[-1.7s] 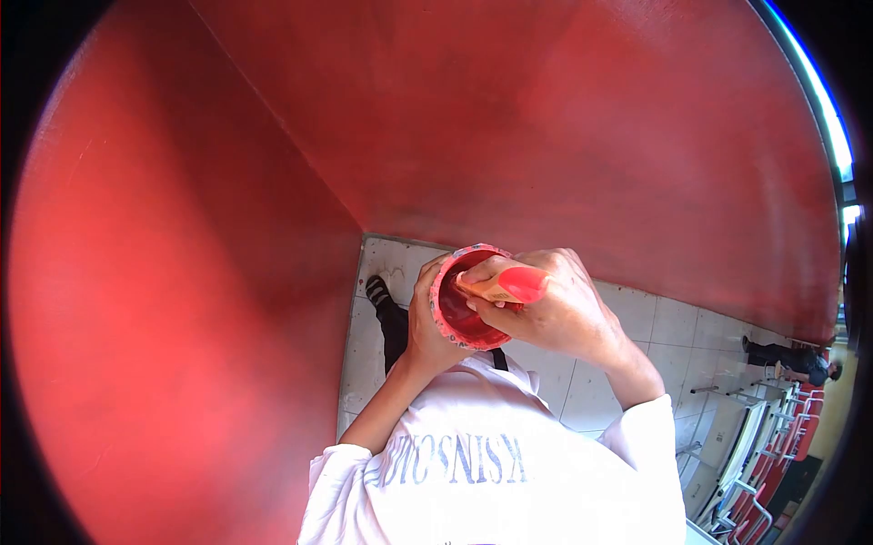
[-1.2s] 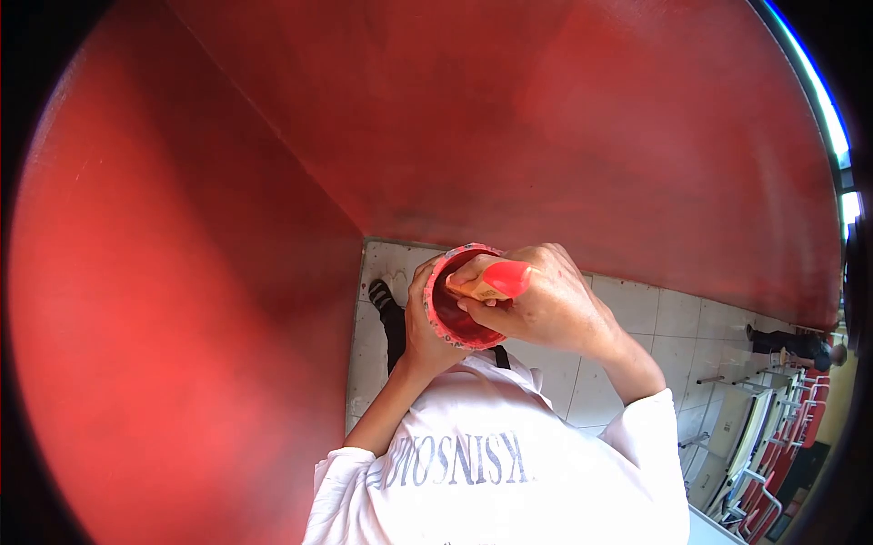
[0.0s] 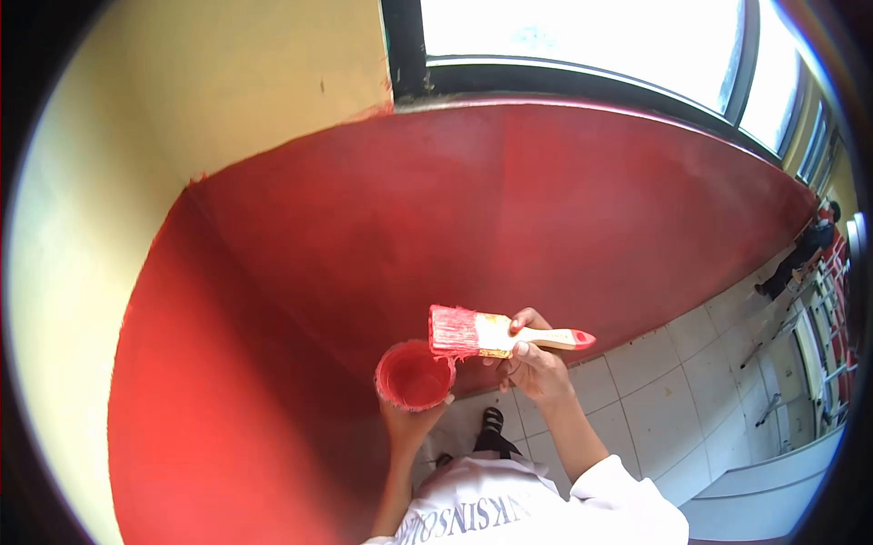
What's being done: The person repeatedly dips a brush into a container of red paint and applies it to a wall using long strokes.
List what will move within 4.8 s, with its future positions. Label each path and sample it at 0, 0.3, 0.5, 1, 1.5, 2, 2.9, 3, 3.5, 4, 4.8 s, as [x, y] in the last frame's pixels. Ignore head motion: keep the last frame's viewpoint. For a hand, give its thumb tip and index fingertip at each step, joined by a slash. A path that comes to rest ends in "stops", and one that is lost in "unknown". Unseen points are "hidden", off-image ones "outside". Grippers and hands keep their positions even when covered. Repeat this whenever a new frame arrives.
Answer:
wooden paintbrush with red tip: [505, 337] [525, 246] [513, 208] [508, 182] [496, 187] [490, 209] [475, 288] [473, 294] [469, 322] [511, 256] [498, 199]
small red paint container: [415, 376] [406, 386] [389, 393] [384, 382] [383, 385] [381, 401] [386, 408] [385, 408] [386, 404] [386, 395] [392, 385]
left hand: [451, 398]/[403, 358] [442, 404]/[394, 368] [427, 409]/[376, 376] [422, 395]/[370, 367] [423, 398]/[373, 368] [420, 413]/[373, 384] [422, 424]/[380, 391] [422, 423]/[380, 390] [420, 422]/[381, 388] [423, 413]/[380, 378] [428, 402]/[384, 367]
right hand: [518, 343]/[514, 326] [508, 269]/[530, 251] [482, 221]/[514, 212] [486, 193]/[510, 187] [473, 188]/[494, 182] [469, 208]/[486, 204] [458, 289]/[471, 285] [456, 294]/[470, 291] [455, 320]/[466, 318] [498, 263]/[510, 250] [483, 196]/[495, 189]

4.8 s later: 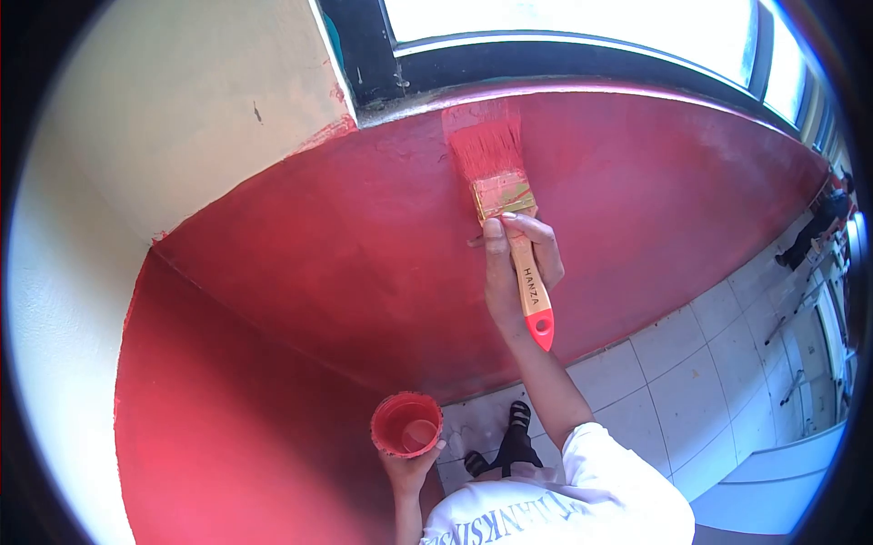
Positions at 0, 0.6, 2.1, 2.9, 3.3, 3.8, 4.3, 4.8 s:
wooden paintbrush with red tip: [510, 228] [503, 294] [538, 199] [517, 302] [509, 327] [532, 333] [479, 220] [469, 248]
small red paint container: [406, 425] [404, 434] [407, 428] [409, 432] [411, 437] [406, 440] [396, 445] [387, 441]
left hand: [445, 441]/[397, 405] [440, 450]/[397, 416] [445, 445]/[396, 410] [445, 450]/[402, 413] [445, 455]/[404, 418] [444, 457]/[400, 422] [437, 461]/[388, 425] [424, 455]/[381, 422]
right hand: [491, 224]/[504, 216] [484, 293]/[496, 289] [523, 192]/[532, 185] [504, 302]/[511, 298] [496, 326]/[505, 322] [518, 335]/[529, 331] [450, 211]/[467, 201] [448, 245]/[460, 239]

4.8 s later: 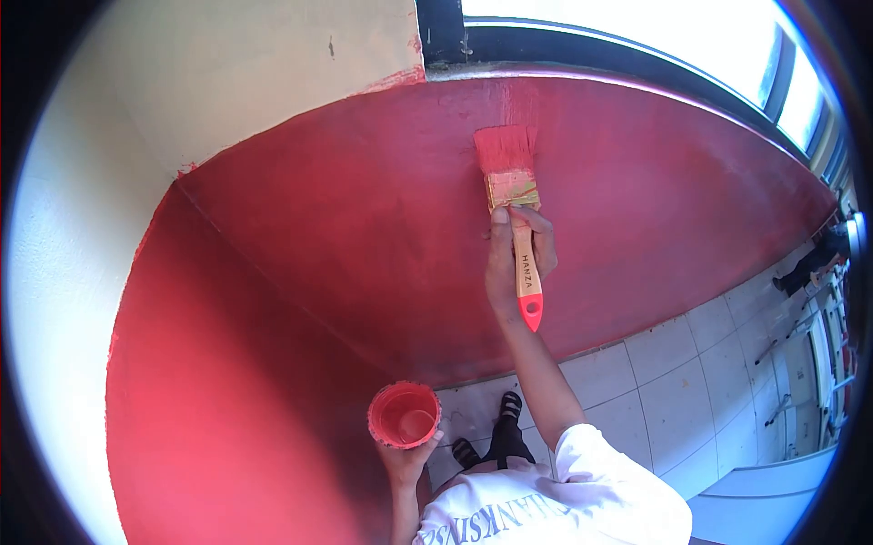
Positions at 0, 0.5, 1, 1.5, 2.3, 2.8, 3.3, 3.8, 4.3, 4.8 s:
wooden paintbrush with red tip: [517, 219] [506, 285] [497, 321] [594, 222] [530, 282] [534, 334] [639, 186] [565, 286] [544, 324] [564, 360]
small red paint container: [404, 416] [406, 416] [413, 416] [426, 410] [425, 409] [427, 407] [442, 394] [443, 390] [445, 390] [441, 397]
left hand: [442, 432]/[398, 396] [443, 431]/[398, 397] [451, 433]/[405, 397] [464, 428]/[417, 389] [461, 426]/[417, 389] [466, 427]/[420, 386] [480, 417]/[435, 375] [475, 412]/[435, 373] [478, 413]/[437, 373] [475, 422]/[433, 383]
right hand: [497, 214]/[509, 210] [491, 282]/[500, 277] [486, 319]/[492, 314] [580, 219]/[590, 215] [517, 283]/[526, 279] [525, 330]/[532, 329] [631, 178]/[638, 172] [553, 287]/[562, 282] [536, 325]/[540, 324] [555, 365]/[573, 347]

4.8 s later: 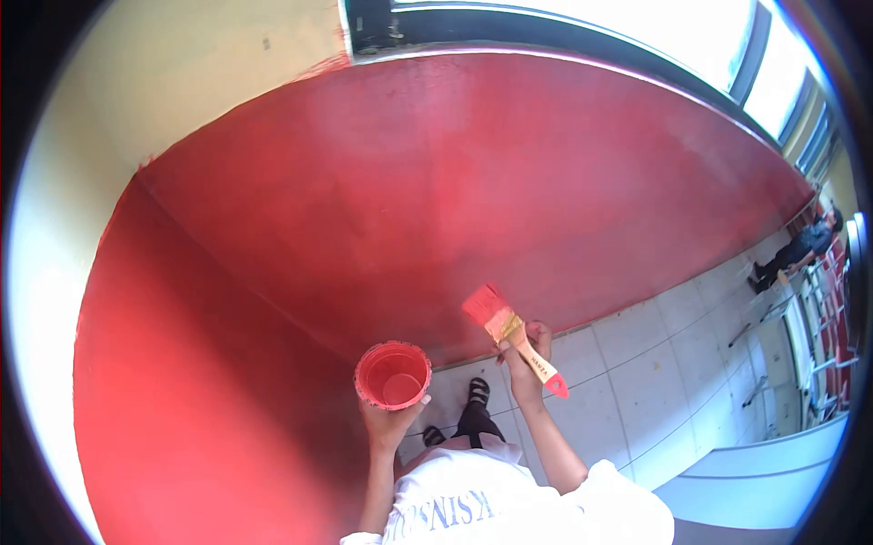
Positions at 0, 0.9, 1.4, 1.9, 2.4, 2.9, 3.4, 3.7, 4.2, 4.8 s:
wooden paintbrush with red tip: [514, 337] [400, 415] [393, 409] [416, 367] [454, 363] [453, 385] [442, 392] [429, 368] [433, 280] [448, 145]
small red paint container: [393, 376] [405, 417] [401, 416] [407, 402] [406, 390] [398, 384] [389, 388] [361, 382] stops
left hand: [427, 400]/[385, 362] [441, 430]/[375, 397] [432, 426]/[374, 395] [438, 410]/[375, 380] [443, 406]/[377, 374] [436, 401]/[368, 367] [428, 403]/[361, 373] [403, 393]/[344, 361] [398, 392]/[342, 362] [397, 396]/[342, 369]
right hand: [505, 342]/[523, 324] [402, 430]/[387, 415] [397, 421]/[398, 413] [415, 380]/[410, 360] [448, 374]/[457, 329] [450, 398]/[468, 380] [438, 404]/[443, 390] [417, 382]/[433, 351] [423, 300]/[430, 277] [417, 163]/[444, 144]

